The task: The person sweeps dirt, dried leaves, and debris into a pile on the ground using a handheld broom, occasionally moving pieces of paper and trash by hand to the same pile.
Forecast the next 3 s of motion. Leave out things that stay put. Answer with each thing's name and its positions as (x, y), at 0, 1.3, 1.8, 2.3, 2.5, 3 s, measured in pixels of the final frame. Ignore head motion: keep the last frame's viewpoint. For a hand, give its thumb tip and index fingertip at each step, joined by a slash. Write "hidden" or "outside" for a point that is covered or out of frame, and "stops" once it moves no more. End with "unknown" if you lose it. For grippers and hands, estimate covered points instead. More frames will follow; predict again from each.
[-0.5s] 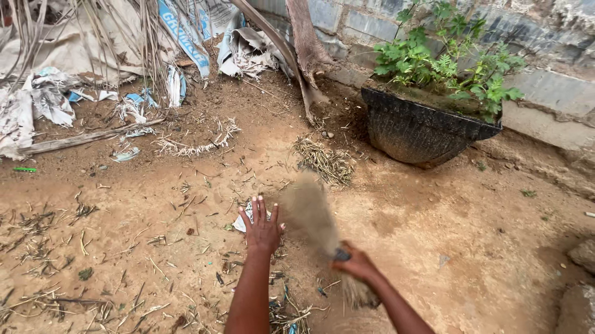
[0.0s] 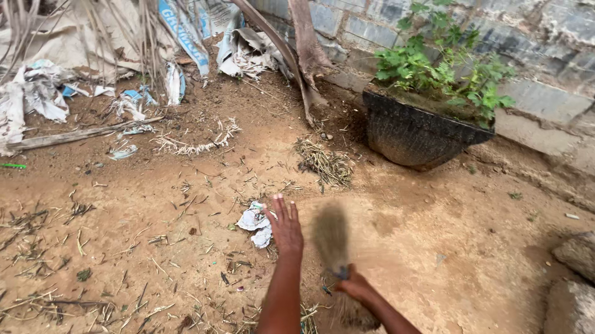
handheld straw broom: (337, 260) (339, 225) (321, 221) (367, 215) (335, 233) (364, 219)
clump of dried twigs and leaves: (324, 162) (324, 162) (312, 156) (290, 160) stops
left hand: (286, 230)/(293, 199) (280, 225)/(273, 209) (288, 230)/(281, 211) (267, 228)/(258, 211) (259, 227)/(251, 210) (278, 221)/(270, 200)
right hand: (335, 286)/(346, 268) (348, 252)/(353, 229) (332, 253)/(335, 228) (359, 236)/(367, 223) (336, 257)/(342, 239) (360, 235)/(368, 222)

